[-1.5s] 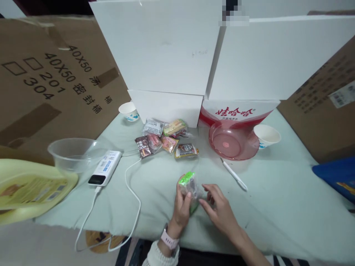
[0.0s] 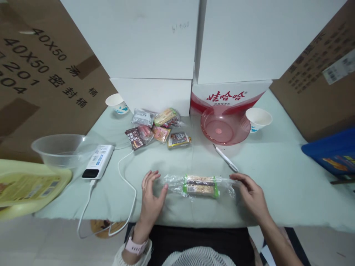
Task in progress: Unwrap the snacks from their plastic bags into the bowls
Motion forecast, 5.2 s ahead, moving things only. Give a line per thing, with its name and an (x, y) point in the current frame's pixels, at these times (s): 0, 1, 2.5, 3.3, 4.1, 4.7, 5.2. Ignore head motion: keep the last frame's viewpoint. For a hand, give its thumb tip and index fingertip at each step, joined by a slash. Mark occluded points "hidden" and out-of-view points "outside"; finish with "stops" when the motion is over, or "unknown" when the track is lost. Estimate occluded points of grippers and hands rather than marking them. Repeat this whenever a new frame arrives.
green-edged snack packets: (200, 186) (200, 186) (198, 182) (224, 127) (220, 131) stops
clear plastic wrap: (200, 185) (201, 174) (200, 187) (200, 183) (199, 189) (197, 186) (198, 190)
left hand: (165, 185)/(163, 179) (184, 169)/(190, 165) (178, 202)/(178, 187) (178, 211)/(186, 197) (174, 216)/(182, 208) (166, 202)/(176, 206) (169, 184)/(172, 185)
right hand: (239, 181)/(233, 179) (219, 175)/(212, 169) (203, 191)/(195, 176) (225, 139)/(224, 122) (237, 199)/(228, 196) (240, 209)/(235, 210) (226, 181)/(226, 177)

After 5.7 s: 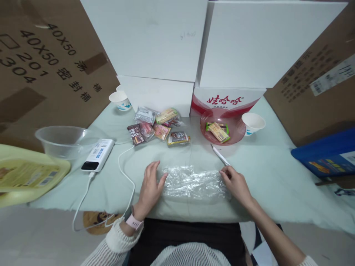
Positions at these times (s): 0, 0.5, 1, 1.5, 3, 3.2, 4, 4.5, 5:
clear plastic wrap: (194, 183) (194, 184) (194, 183) (197, 183) (192, 188) (192, 190) (192, 194) (199, 196) (197, 197)
left hand: (165, 173)/(162, 164) (182, 190)/(190, 183) (179, 196)/(187, 184) (166, 186)/(172, 186) (167, 189)/(175, 183) (176, 196)/(186, 190) (189, 190)/(189, 183) (191, 191)/(196, 185) (193, 195)/(193, 176)
right hand: (221, 171)/(221, 173) (219, 179)/(214, 176) (215, 189)/(211, 179) (228, 188)/(226, 191) (181, 210)/(178, 195) (190, 211)/(185, 202) (204, 186)/(202, 180) (209, 187)/(206, 185) (206, 188)/(203, 179)

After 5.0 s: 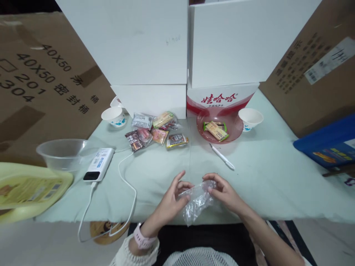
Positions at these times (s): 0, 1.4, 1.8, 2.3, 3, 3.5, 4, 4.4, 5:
clear plastic wrap: (197, 199) (240, 134) hidden hidden hidden hidden hidden hidden hidden
yellow and black-white snack packets: (177, 141) (177, 141) (177, 141) (177, 141) (190, 168) (181, 167) (186, 173) (187, 180) (198, 185)
clear plastic wrap: (177, 141) (177, 141) (177, 141) (177, 141) (191, 167) (181, 165) (188, 173) (194, 182) (197, 182)
white utility knife: (223, 157) (223, 157) (223, 157) (218, 154) (216, 170) (206, 193) (234, 151) stops
left hand: (193, 197)/(193, 178) (189, 179)/(188, 178) (186, 178)/(187, 179) (176, 143)/(182, 136) (188, 166)/(189, 162) (175, 163)/(177, 162) (192, 174)/(187, 166) (182, 176)/(164, 163) (176, 175)/(177, 173)
right hand: (206, 189)/(203, 180) (243, 142)/(244, 140) (247, 121)/(244, 117) (221, 160)/(220, 155) (216, 176)/(212, 175) (208, 193)/(205, 192) (204, 182)/(198, 168) (222, 184)/(213, 189) (221, 182)/(215, 182)

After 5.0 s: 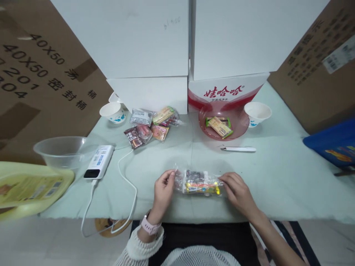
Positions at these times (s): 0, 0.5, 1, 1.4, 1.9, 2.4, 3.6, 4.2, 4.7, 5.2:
yellow and black-white snack packets: (200, 184) (200, 184) (200, 184) (200, 184) (202, 180) (219, 121) stops
clear plastic wrap: (199, 182) (201, 179) (200, 176) (196, 193) (192, 191) (196, 190) (200, 181) (192, 179) (194, 176) (198, 174)
left hand: (177, 174)/(178, 172) (180, 170)/(183, 166) (183, 177)/(188, 172) (173, 215)/(186, 203) (177, 201)/(179, 173) (176, 205)/(179, 176) (169, 181)/(174, 186) (165, 177)/(168, 175) (185, 185)/(191, 173) (190, 189)/(188, 170)
right hand: (224, 182)/(218, 182) (223, 160)/(219, 154) (219, 186)/(216, 184) (221, 204)/(215, 200) (204, 190)/(198, 174) (217, 130)/(223, 111) (225, 169)/(232, 171) (215, 160)/(216, 160) (218, 158)/(219, 153) (217, 177)/(214, 164)

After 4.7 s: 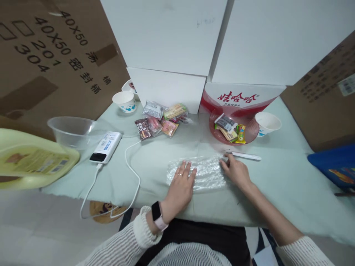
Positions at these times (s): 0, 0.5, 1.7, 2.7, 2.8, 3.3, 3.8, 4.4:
clear plastic wrap: (199, 173) (203, 172) (207, 199) (192, 179) (193, 179) (194, 180) (201, 185) (198, 180)
left hand: (189, 181)/(196, 170) (192, 186)/(192, 167) (201, 217)/(206, 204) (194, 193)/(196, 178) (195, 195)/(196, 178) (198, 210)/(197, 181) (189, 194)/(195, 189) (183, 180)/(183, 169)
right hand: (223, 160)/(224, 156) (220, 178)/(218, 165) (221, 205)/(220, 207) (203, 169)/(201, 162) (206, 173)/(203, 166) (212, 191)/(206, 187) (222, 193)/(220, 193) (215, 179)/(215, 167)

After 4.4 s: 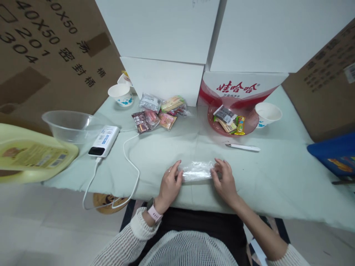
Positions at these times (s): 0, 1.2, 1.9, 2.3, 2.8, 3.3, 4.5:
clear plastic wrap: (196, 171) (205, 174) (202, 181) (209, 182) (291, 107) (261, 109) hidden
white utility knife: (243, 147) (243, 147) (243, 147) (243, 147) (243, 147) (243, 147) (236, 152)
left hand: (181, 172)/(181, 161) (193, 179)/(199, 175) (199, 176)/(200, 171) (200, 177)/(205, 181) (198, 160)/(203, 162) (191, 154)/(197, 154) (140, 127)/(135, 117)
right hand: (212, 170)/(213, 159) (213, 176)/(212, 168) (205, 176)/(203, 171) (218, 171)/(207, 166) (288, 112)/(286, 112) (258, 107)/(256, 115) (239, 157)/(236, 153)

